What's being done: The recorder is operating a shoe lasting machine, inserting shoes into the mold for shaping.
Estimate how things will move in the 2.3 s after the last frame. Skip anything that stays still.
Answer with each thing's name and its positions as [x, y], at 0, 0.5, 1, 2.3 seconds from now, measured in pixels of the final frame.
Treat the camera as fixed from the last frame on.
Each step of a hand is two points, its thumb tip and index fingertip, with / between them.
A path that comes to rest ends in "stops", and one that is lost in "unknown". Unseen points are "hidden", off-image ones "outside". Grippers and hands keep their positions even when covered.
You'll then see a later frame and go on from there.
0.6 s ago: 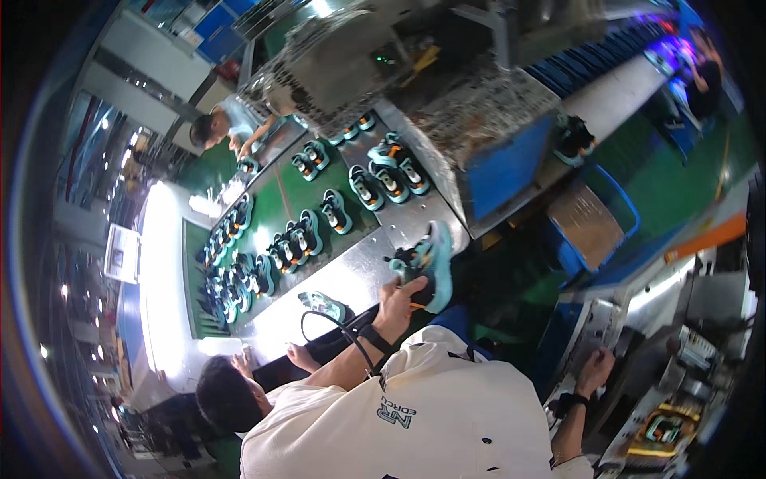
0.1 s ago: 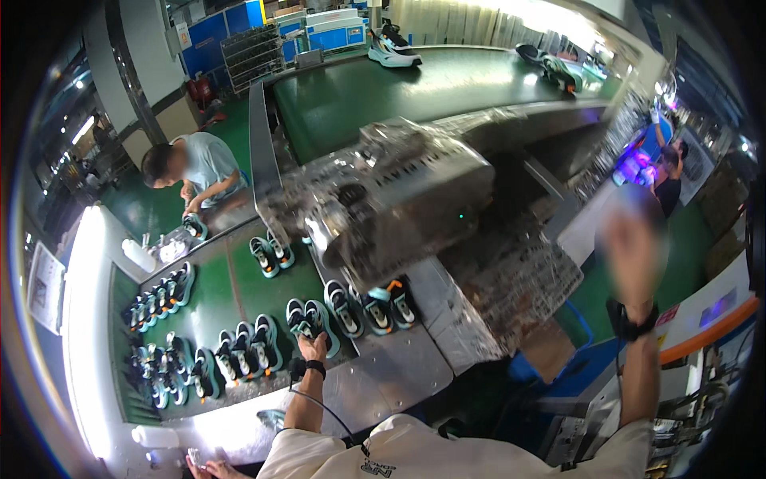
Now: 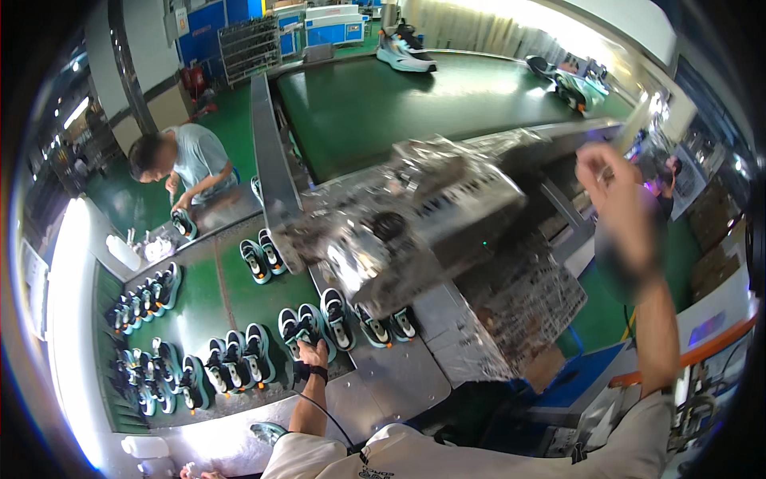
black and turquoise sneaker: [405, 54] [396, 44] [425, 63] hidden
left hand: [323, 343]/[308, 339] [335, 340]/[311, 331] [349, 347]/[336, 335] outside
right hand: [584, 168]/[586, 159] [407, 44]/[423, 32] [463, 82]/[471, 56] unknown

